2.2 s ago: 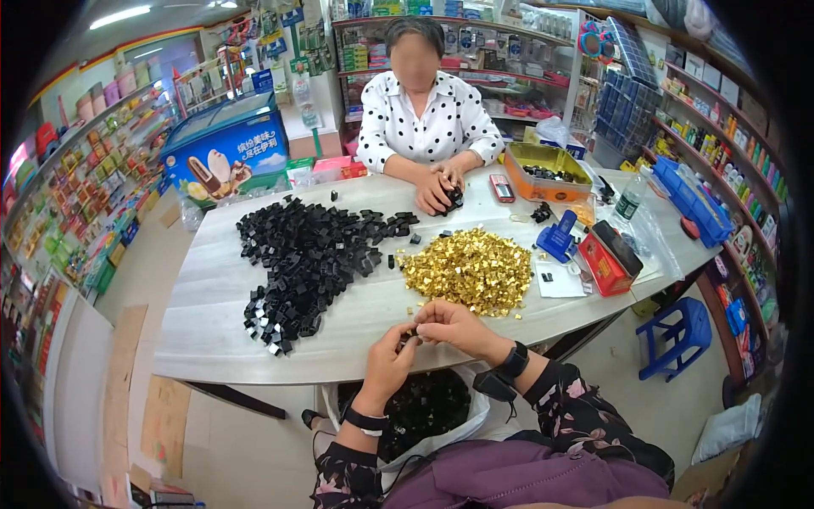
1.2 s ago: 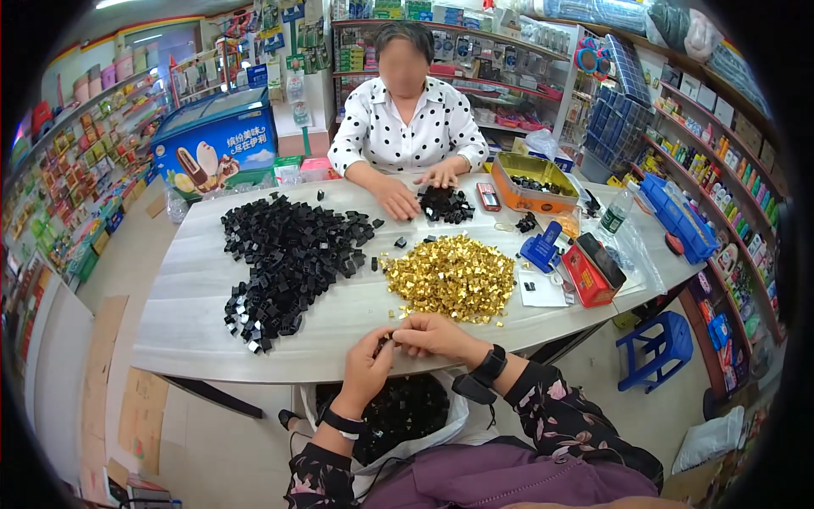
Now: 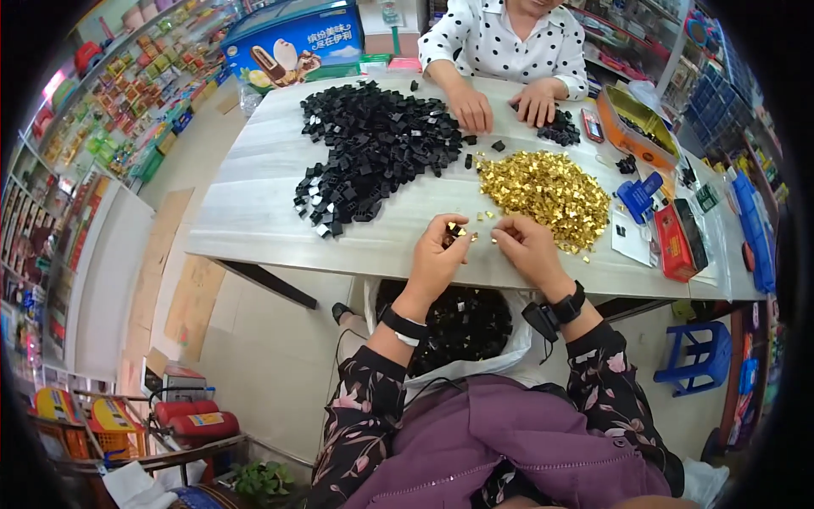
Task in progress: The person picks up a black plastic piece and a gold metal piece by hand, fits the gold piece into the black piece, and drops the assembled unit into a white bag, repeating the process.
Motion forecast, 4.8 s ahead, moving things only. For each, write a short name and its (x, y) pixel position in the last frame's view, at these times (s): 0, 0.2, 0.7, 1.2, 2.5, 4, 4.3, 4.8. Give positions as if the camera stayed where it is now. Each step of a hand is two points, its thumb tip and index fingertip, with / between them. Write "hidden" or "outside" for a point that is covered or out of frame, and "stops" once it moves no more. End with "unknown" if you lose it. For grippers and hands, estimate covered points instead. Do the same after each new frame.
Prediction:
small black plastic piece: hidden hidden hidden (383, 208) (456, 261) (463, 278) (459, 281) (463, 286)
left hand: (474, 235)/(471, 221) (474, 233)/(471, 219) (414, 206)/(415, 209) (389, 214)/(376, 203) (458, 265)/(457, 254) (462, 285)/(467, 268) (461, 293)/(463, 275) (458, 292)/(464, 274)
right hand: (502, 238)/(505, 231) (499, 237)/(503, 231) (499, 235)/(506, 232) (498, 240)/(497, 235) (476, 258)/(469, 252) (472, 276)/(475, 281) stops

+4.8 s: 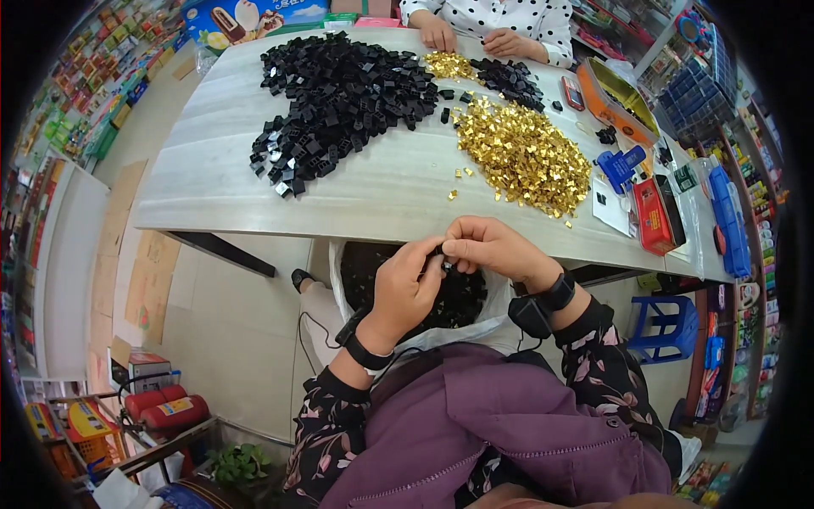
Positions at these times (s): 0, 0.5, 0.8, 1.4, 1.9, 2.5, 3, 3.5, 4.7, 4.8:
small black plastic piece: (439, 253) (414, 230) (414, 231) (440, 236) (434, 253) (427, 260) (434, 240) hidden hidden hidden
small black plastic piece: hidden hidden hidden hidden hidden hidden hidden hidden (418, 210) (430, 224)
small gold metal piece: hidden (425, 227) (427, 231) (440, 234) hidden hidden hidden hidden hidden hidden
small gold metal piece: (452, 195) (452, 195) (458, 196) (455, 229) hidden hidden (446, 237) hidden hidden hidden
small gold metal piece: hidden hidden hidden hidden hidden hidden hidden (465, 181) (446, 205) hidden
left hand: (434, 259)/(441, 240) (428, 237)/(424, 220) (432, 238)/(423, 222) (442, 250)/(444, 231) (435, 263)/(439, 247) (423, 267)/(433, 249) (434, 256)/(439, 236) (421, 247)/(418, 216) (417, 215)/(416, 194) (436, 233)/(437, 214)
right hand: (448, 245)/(451, 254) (460, 193)/(464, 189) (461, 198)/(467, 193) (463, 237)/(459, 233) (450, 252)/(443, 239) (437, 259)/(423, 246) (457, 231)/(441, 212) (470, 191)/(471, 177) (458, 207)/(456, 207) (452, 226)/(446, 227)

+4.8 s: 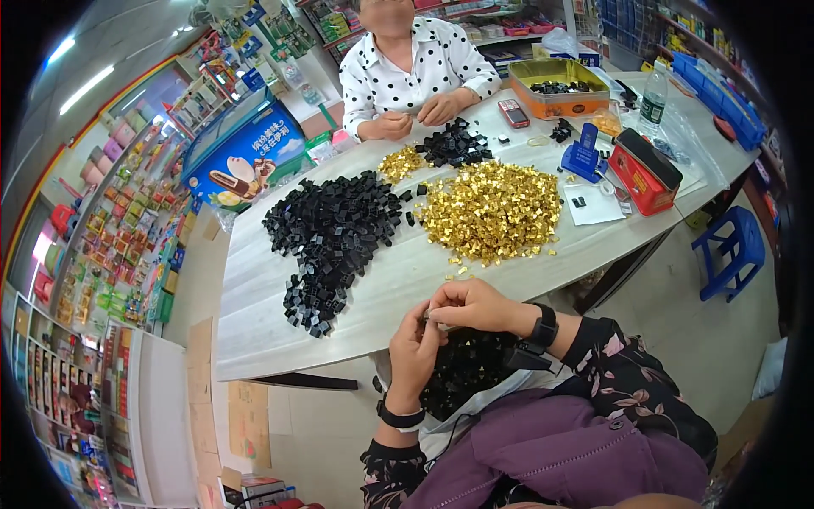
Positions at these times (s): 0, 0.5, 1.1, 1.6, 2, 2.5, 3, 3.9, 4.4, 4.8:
small black plastic piece: (426, 317) (431, 331) (438, 343) (433, 331) (426, 336) (443, 339) (453, 349) hidden hidden hidden
small black plastic piece: hidden hidden hidden hidden hidden hidden hidden hidden (377, 299) (447, 326)
small gold metal piece: hidden hidden hidden hidden hidden (446, 329) (454, 349) hidden hidden hidden
small gold metal piece: hidden hidden hidden hidden hidden hidden hidden hidden (472, 279) (452, 319)
left hand: (433, 322)/(430, 306) (438, 334)/(435, 319) (440, 347)/(438, 333) (441, 337)/(438, 323) (438, 336)/(429, 324) (450, 342)/(442, 324) (458, 356)/(457, 341) (361, 287)/(349, 276) (383, 302)/(378, 294) (449, 330)/(445, 315)
right hand: (436, 315)/(435, 316) (442, 324)/(444, 326) (448, 337)/(454, 340) (444, 322)/(449, 322) (460, 274)/(462, 265) (452, 326)/(453, 328) (461, 346)/(468, 346) (478, 283)/(479, 274) (477, 284)/(476, 279) (459, 317)/(459, 317)

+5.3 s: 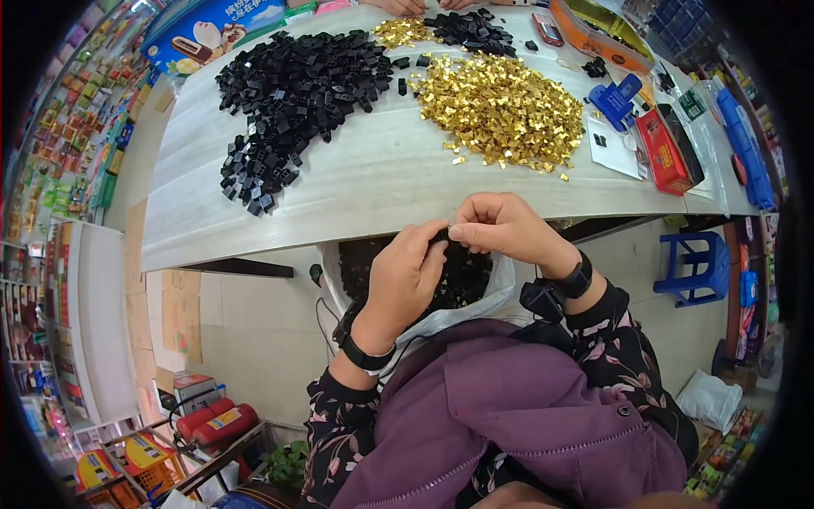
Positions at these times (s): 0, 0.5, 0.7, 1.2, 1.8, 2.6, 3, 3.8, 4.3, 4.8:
small black plastic piece: (443, 234) (440, 223) (433, 220) (439, 230) (408, 213) (429, 216) (427, 223) (434, 236) (430, 242) (390, 200)
small gold metal piece: (440, 217) (441, 218) (441, 218) (445, 227) (420, 209) (421, 218) (422, 222) hidden hidden (384, 197)
small gold metal piece: hidden hidden hidden hidden (457, 161) (444, 200) (437, 220) (440, 238) (431, 240) (399, 194)
left hand: (440, 247)/(444, 224) (435, 232)/(443, 207) (435, 231)/(439, 208) (436, 242)/(443, 221) (424, 224)/(422, 205) (435, 224)/(434, 210) (436, 229)/(436, 214) (437, 249)/(438, 229) (427, 248)/(434, 228) (392, 205)/(398, 190)
right hand: (455, 231)/(459, 236) (447, 217)/(452, 225) (447, 216)/(451, 222) (452, 225)/(456, 230) (462, 165)/(470, 162) (445, 197)/(448, 192) (449, 222)/(443, 216) (447, 231)/(448, 229) (440, 233)/(441, 242) (464, 169)/(461, 150)

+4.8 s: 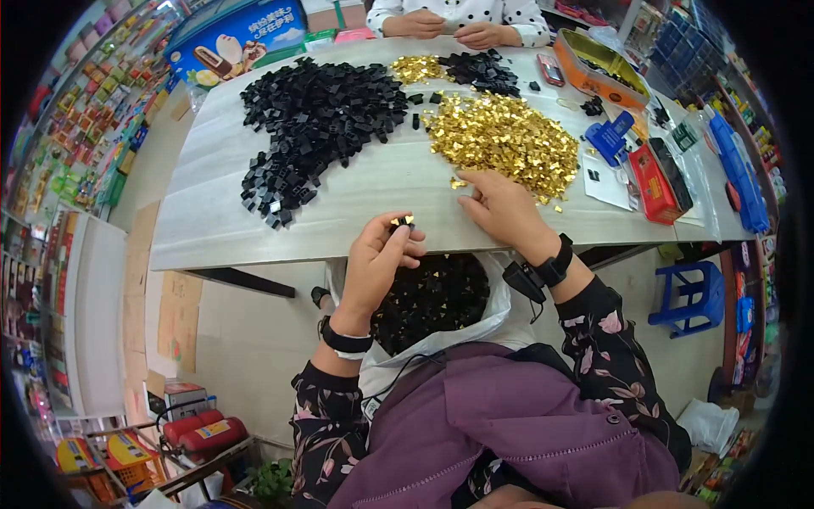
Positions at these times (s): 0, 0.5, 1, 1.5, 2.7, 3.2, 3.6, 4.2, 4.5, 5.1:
small black plastic piece: hidden hidden hidden (347, 162) (424, 252) (428, 267) (407, 241) (410, 247) stops
left hand: (402, 230)/(408, 217) (349, 172)/(349, 175) (348, 161)/(339, 156) (348, 167)/(336, 157) (426, 262)/(423, 247) (429, 273)/(431, 255) (417, 251)/(417, 240) (418, 256)/(411, 239) (420, 256)/(417, 238) (425, 254)/(422, 238)
right hand: (468, 200)/(466, 183) (469, 199)/(473, 191) (471, 207)/(470, 202) (470, 206)/(469, 203) (440, 251)/(433, 245) (439, 265)/(441, 267) (449, 223)/(446, 218) (459, 199)/(458, 192) (453, 209)/(453, 201) (450, 225)/(449, 220)

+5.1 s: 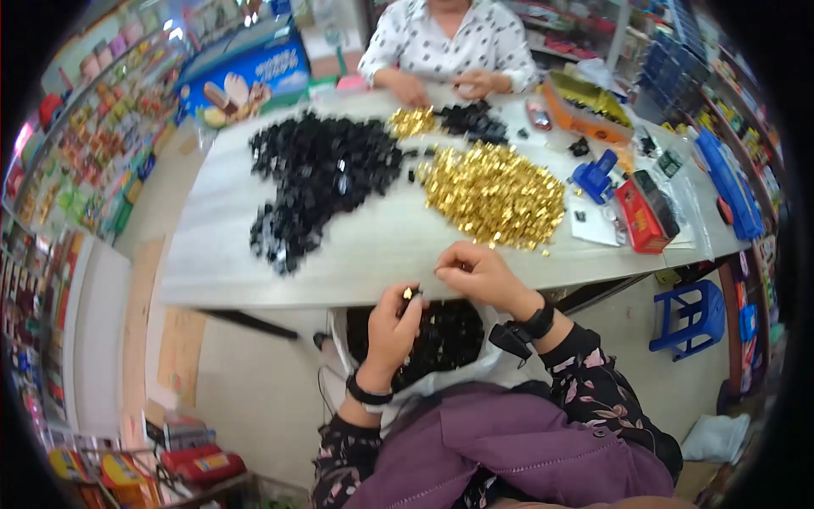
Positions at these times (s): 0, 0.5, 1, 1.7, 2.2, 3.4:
small black plastic piece: hidden hidden hidden hidden (339, 243) (443, 284)
small gold metal piece: (436, 270) (429, 290) (427, 300) hidden hidden hidden
left hand: (421, 299)/(418, 285) (423, 303)/(423, 285) (422, 308)/(423, 292) (314, 239)/(310, 243) (337, 247)/(330, 243) (448, 288)/(450, 278)
right hand: (444, 273)/(442, 268) (438, 283)/(436, 288) (437, 299)/(439, 303) (491, 256)/(491, 244) (463, 256)/(466, 248) (465, 268)/(465, 261)

